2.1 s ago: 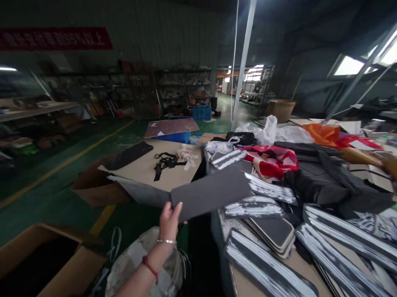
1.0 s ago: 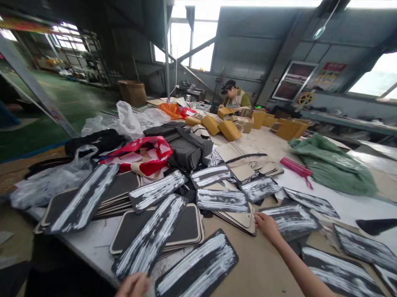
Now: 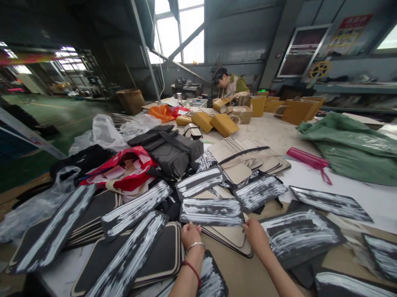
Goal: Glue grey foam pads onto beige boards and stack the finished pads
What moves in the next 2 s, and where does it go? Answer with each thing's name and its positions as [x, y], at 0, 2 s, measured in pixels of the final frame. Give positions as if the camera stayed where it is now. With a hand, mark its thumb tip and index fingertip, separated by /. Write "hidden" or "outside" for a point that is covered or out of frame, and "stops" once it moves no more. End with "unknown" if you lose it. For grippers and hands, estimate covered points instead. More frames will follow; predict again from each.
glue-coated grey foam pad: [212, 212] outside
left hand: [192, 220]/[193, 225] outside

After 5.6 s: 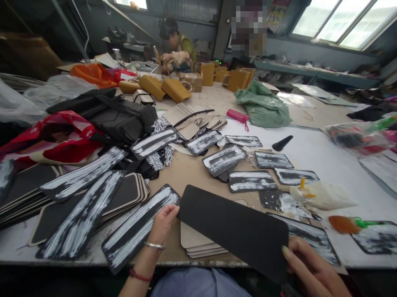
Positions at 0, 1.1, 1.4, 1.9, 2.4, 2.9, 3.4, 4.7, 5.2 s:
glue-coated grey foam pad: [234, 229] [217, 222] [218, 222] [218, 221] [218, 222] [216, 221] [219, 220] [222, 221] [228, 221]
beige board: [198, 235] [198, 235] [222, 224] [220, 225] [222, 225] [222, 223] [224, 223] [222, 223] [228, 225]
left hand: [182, 208]/[180, 210] [183, 233]/[183, 238] [183, 232]/[184, 238] [182, 234]/[180, 235] [184, 234]/[182, 234] [185, 233]/[181, 232] [183, 234]/[182, 232] [222, 263]/[228, 260] unknown
right hand: [286, 258]/[288, 266] [249, 215]/[250, 219] [249, 214]/[250, 219] [248, 214]/[250, 218] [248, 215]/[249, 218] [249, 215]/[250, 217] [249, 214]/[252, 218] [251, 217]/[252, 218] unknown

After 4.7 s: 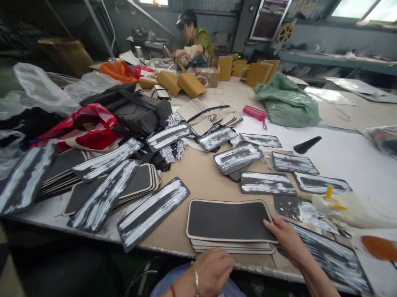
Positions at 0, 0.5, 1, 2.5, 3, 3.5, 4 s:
glue-coated grey foam pad: [230, 220] [236, 221] [244, 222] [224, 221] [226, 221] [208, 196] [181, 158]
beige board: [230, 222] [236, 223] [244, 223] [225, 222] [226, 222] [208, 198] [181, 159]

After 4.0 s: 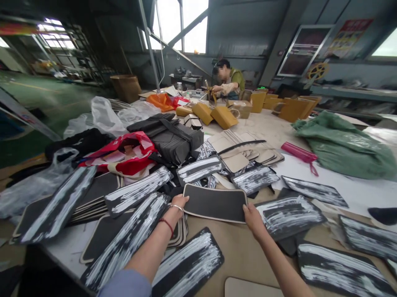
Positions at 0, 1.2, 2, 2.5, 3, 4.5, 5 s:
glue-coated grey foam pad: [188, 264] [181, 273] [197, 285] outside outside outside outside
beige board: [254, 289] [254, 289] [254, 289] [254, 289] [254, 289] outside outside
left hand: [191, 197]/[190, 196] outside outside [185, 281]/[183, 266] [216, 272]/[214, 268] outside outside
right hand: [245, 205]/[241, 207] [221, 268]/[218, 260] outside unknown

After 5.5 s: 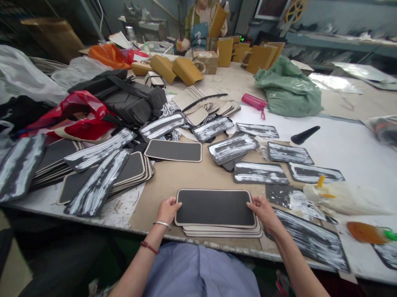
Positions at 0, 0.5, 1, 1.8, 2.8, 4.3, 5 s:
glue-coated grey foam pad: [215, 208] [210, 211] [212, 213] [209, 210] [174, 147] stops
beige board: [215, 210] [210, 213] [212, 214] [208, 212] [174, 148] stops
glue-coated grey foam pad: [233, 148] [233, 148] [233, 148] [233, 148] [233, 148] [239, 138] [247, 181]
right hand: [246, 202]/[248, 202] [246, 211]/[248, 215] [245, 211]/[249, 217] [242, 210]/[245, 214] [202, 147]/[200, 149] [248, 140]/[252, 145] [314, 201]/[313, 206]

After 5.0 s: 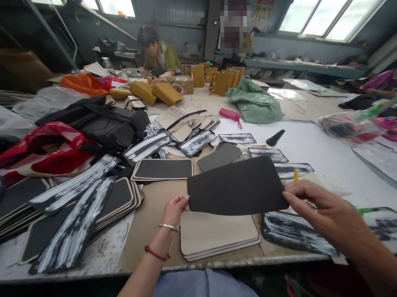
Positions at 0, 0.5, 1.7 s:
glue-coated grey foam pad: [236, 188] [218, 224] [217, 226]
left hand: [190, 197]/[187, 200] [186, 228]/[182, 237] [184, 233]/[185, 240]
right hand: [287, 196]/[289, 200] [257, 225]/[259, 232] [254, 224]/[254, 228]

